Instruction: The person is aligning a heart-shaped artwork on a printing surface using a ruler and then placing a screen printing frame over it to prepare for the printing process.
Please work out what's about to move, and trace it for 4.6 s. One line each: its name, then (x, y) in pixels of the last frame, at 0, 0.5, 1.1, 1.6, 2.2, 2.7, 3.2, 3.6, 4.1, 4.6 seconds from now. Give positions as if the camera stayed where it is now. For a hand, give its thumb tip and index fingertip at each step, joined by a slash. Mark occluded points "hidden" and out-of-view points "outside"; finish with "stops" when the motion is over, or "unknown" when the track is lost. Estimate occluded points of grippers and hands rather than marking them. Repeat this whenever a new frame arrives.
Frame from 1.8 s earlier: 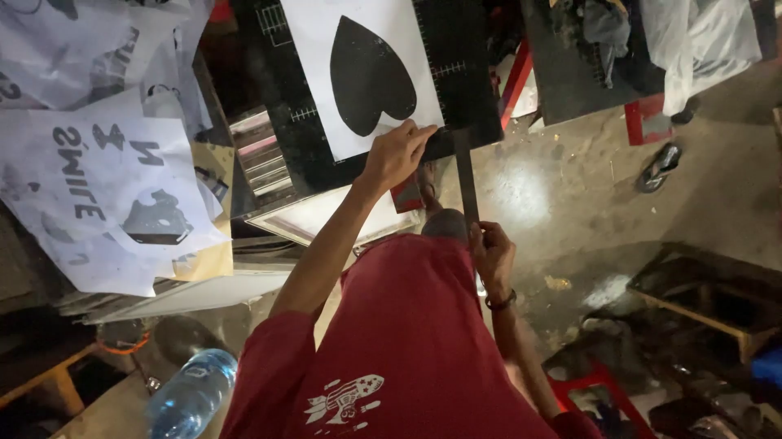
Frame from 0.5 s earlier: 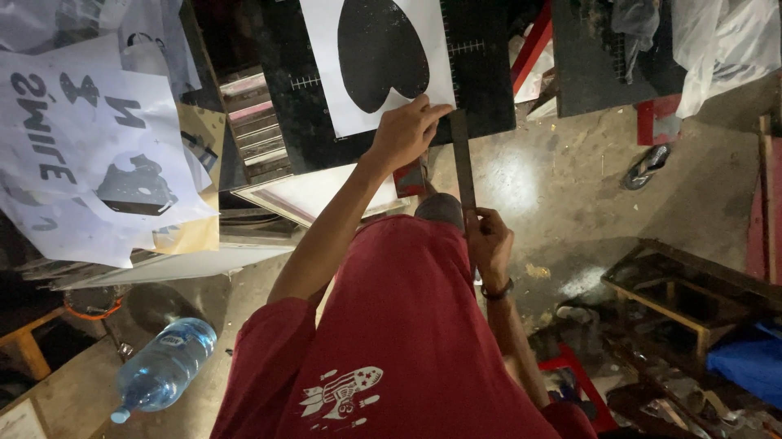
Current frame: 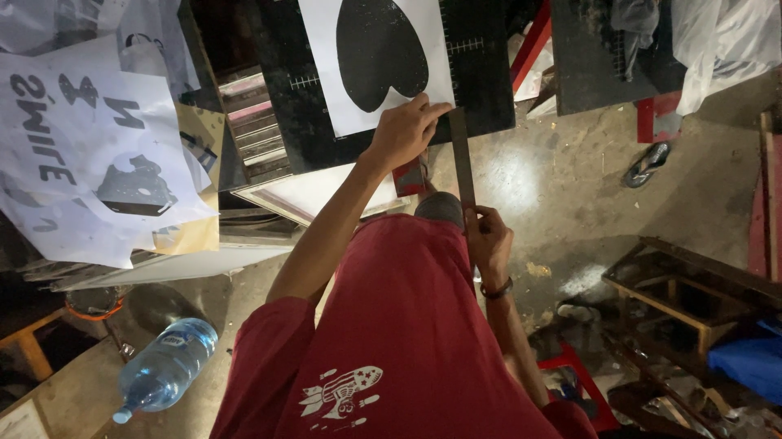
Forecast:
metal ruler: (467, 194) (467, 193) (468, 193) (467, 194) (482, 195) (481, 58) outside outside outside outside
right hand: (471, 212)/(470, 211) (471, 211)/(470, 210) (470, 211)/(470, 210) (472, 210)/(471, 210) (482, 212)/(482, 215) (494, 94)/(499, 80) outside outside outside outside

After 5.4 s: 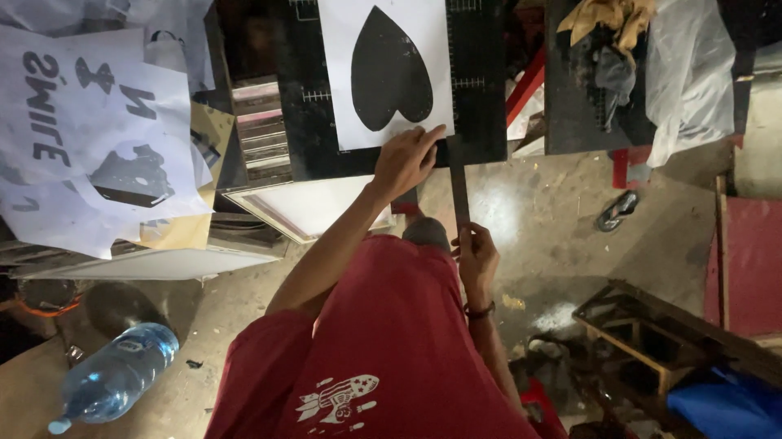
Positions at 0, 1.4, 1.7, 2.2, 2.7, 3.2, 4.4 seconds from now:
metal ruler: (462, 212) (477, 217) (473, 214) (462, 214) stops
left hand: (433, 147)/(446, 125) (446, 149)/(451, 75) (444, 168)/(454, 97) (452, 187)/(462, 132) (457, 183)/(458, 137) stops
right hand: (466, 232)/(465, 225) (481, 239)/(480, 233) (477, 237)/(475, 232) (469, 238)/(468, 231) stops

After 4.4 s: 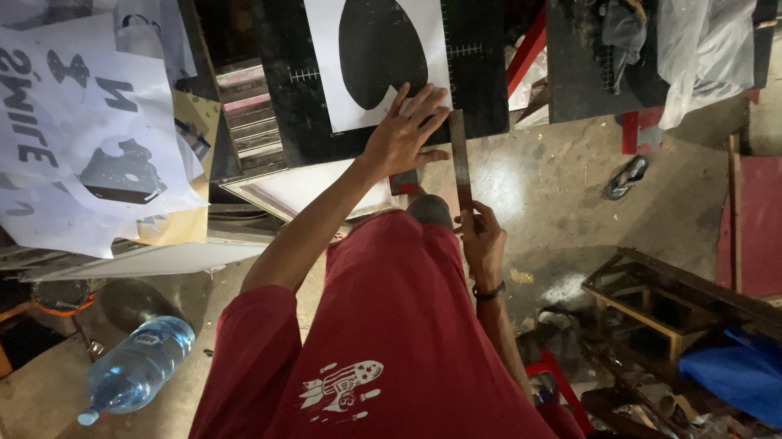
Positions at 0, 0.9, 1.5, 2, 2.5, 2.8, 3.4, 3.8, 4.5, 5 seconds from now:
metal ruler: (464, 193) (463, 193) (473, 194) (501, 128) (481, 88) (479, 87) (476, 80) stops
right hand: (467, 213)/(469, 203) (467, 213)/(470, 203) (467, 210)/(474, 206) (469, 149)/(482, 152) (459, 110)/(472, 111) (455, 111)/(470, 109) (455, 108)/(471, 100) stops

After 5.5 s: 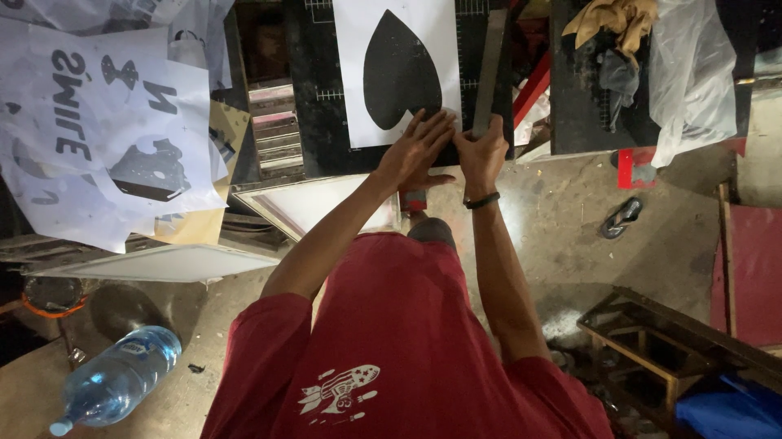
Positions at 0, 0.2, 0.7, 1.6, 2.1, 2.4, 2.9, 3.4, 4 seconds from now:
metal ruler: (483, 107) (483, 107) (484, 107) (474, 204) (469, 212) stops
right hand: (465, 132)/(479, 123) (464, 132)/(479, 126) (467, 133)/(480, 125) (473, 210)/(470, 209) (466, 222)/(464, 218) (464, 223)/(460, 221) (461, 222)/(460, 219) (459, 222)/(460, 213) (455, 222)/(463, 211)

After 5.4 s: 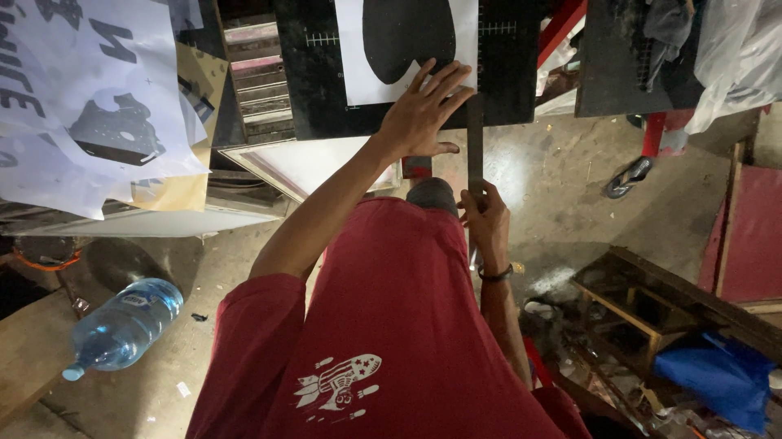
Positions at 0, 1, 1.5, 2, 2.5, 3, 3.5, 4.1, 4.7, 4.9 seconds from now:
metal ruler: (475, 183) (462, 185) (386, 202) (373, 186) (370, 185) (374, 185) stops
left hand: (458, 154)/(474, 88) (434, 132)/(425, 96) (353, 94)/(329, 67) (354, 89)/(328, 59) (355, 88)/(331, 54) (353, 87)/(336, 57) stops
right hand: (464, 195)/(470, 182) (462, 202)/(461, 194) (385, 207)/(383, 204) (368, 194)/(371, 192) (368, 195)/(368, 196) (371, 193)/(372, 192) stops

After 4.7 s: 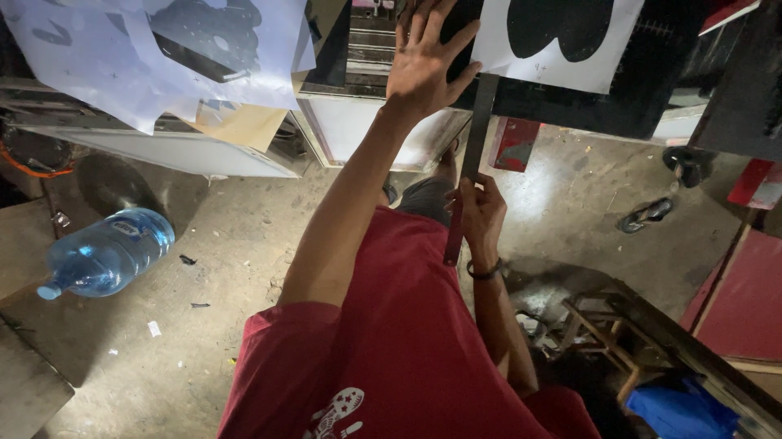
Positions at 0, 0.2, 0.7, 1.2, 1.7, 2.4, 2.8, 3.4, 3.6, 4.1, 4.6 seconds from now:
metal ruler: (469, 171) (474, 172) (656, 126) hidden hidden hidden hidden hidden hidden hidden hidden
white paper with black heart: (558, 5) (558, 5) (558, 5) outside outside outside outside stops
left hand: (479, 61)/(478, 22) (480, 62)/(480, 22) (476, 66)/(474, 22) (472, 70)/(474, 24) (475, 47)/(467, 8) outside outside outside outside outside outside
right hand: (465, 181)/(462, 179) (469, 185)/(468, 183) (588, 143)/(579, 150) (601, 91)/(603, 105) (604, 87)/(603, 99) (593, 81)/(600, 95) (602, 79)/(600, 93) (608, 82)/(603, 92) stops

